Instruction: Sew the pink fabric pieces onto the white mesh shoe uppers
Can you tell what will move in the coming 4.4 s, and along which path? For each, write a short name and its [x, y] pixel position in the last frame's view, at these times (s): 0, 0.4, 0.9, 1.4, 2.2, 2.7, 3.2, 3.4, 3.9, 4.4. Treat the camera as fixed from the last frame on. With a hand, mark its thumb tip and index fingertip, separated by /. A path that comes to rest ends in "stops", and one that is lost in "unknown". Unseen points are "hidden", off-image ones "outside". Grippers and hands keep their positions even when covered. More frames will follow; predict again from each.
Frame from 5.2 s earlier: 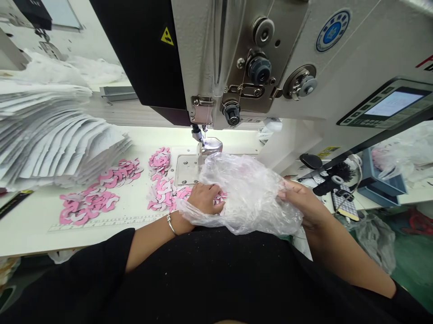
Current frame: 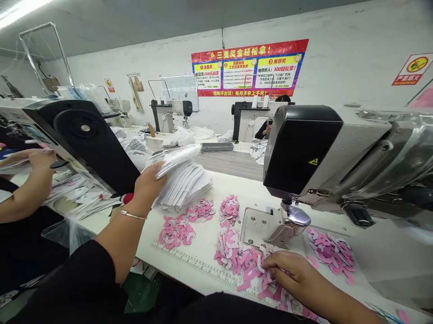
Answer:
large stack of white shoe uppers: [183, 186] [183, 186] [183, 186] [181, 185] [196, 177] [200, 177] [203, 168] stops
small bundle of white shoe uppers: [175, 159] [179, 161] [184, 169] [191, 148] [205, 136] [206, 138] [203, 142] [182, 151] [141, 171] hidden
left hand: [165, 173]/[166, 161] [170, 179]/[173, 167] [169, 188]/[175, 177] [179, 199]/[159, 178] [199, 187]/[185, 168] [202, 180]/[190, 168] unknown
right hand: [273, 267]/[262, 270] [222, 205]/[222, 195] [211, 161]/[208, 165] [218, 159]/[221, 154] [235, 155]/[236, 145] [235, 156]/[236, 146] [233, 158]/[234, 149] [220, 170]/[220, 161] [204, 215]/[205, 217] [257, 240]/[258, 245]

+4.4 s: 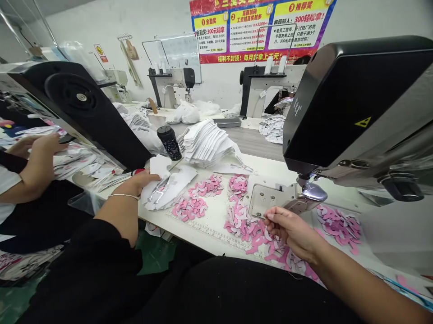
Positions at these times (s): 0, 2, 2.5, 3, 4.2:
white mesh shoe upper: hidden [292, 228] [320, 235] [324, 236] [327, 207]
right hand: [267, 213]/[267, 217] [343, 235]/[320, 220] [379, 238]/[355, 232] [378, 234]/[357, 227] [379, 228]/[373, 233]

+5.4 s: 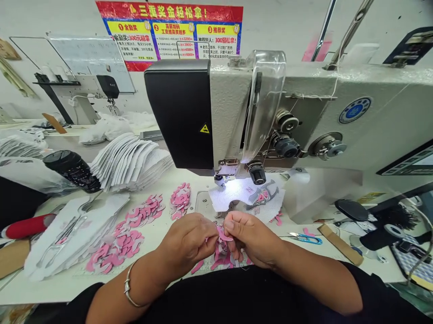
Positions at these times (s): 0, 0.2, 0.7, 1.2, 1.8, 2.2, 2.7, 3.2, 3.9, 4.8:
white mesh shoe upper: [250, 196] [250, 196] [247, 192] [239, 192] [240, 193] [240, 191] stops
pink fabric piece: [224, 234] [219, 229] [212, 194] [222, 197] [224, 198] stops
left hand: [213, 233]/[217, 234] [212, 235]/[217, 233] [213, 196]/[210, 199] [223, 197]/[216, 200] [224, 197]/[217, 202] [225, 198]/[217, 202] [224, 199]/[217, 203] [224, 198]/[217, 203] [224, 197]/[217, 201] [225, 196]/[217, 192]
right hand: [225, 222]/[227, 235] [221, 230]/[226, 239] [230, 212]/[231, 211] [235, 204]/[229, 202] [236, 203]/[231, 203] [235, 202]/[231, 201] [234, 205]/[228, 203] stops

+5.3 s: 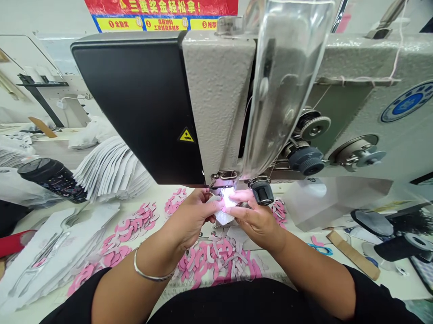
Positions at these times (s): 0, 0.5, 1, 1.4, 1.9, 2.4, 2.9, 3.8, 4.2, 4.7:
pink fabric piece: [224, 203] [224, 204] [224, 203] [226, 201] [226, 202] [226, 202] [225, 202] [226, 195] stops
right hand: [237, 212]/[225, 212] [237, 211]/[226, 213] [238, 212]/[226, 214] [237, 210]/[226, 212] [237, 210]/[234, 204] [238, 211]/[229, 211] [237, 212]/[226, 214] [234, 210]/[225, 203] [237, 211]/[224, 203] [237, 209]/[228, 205]

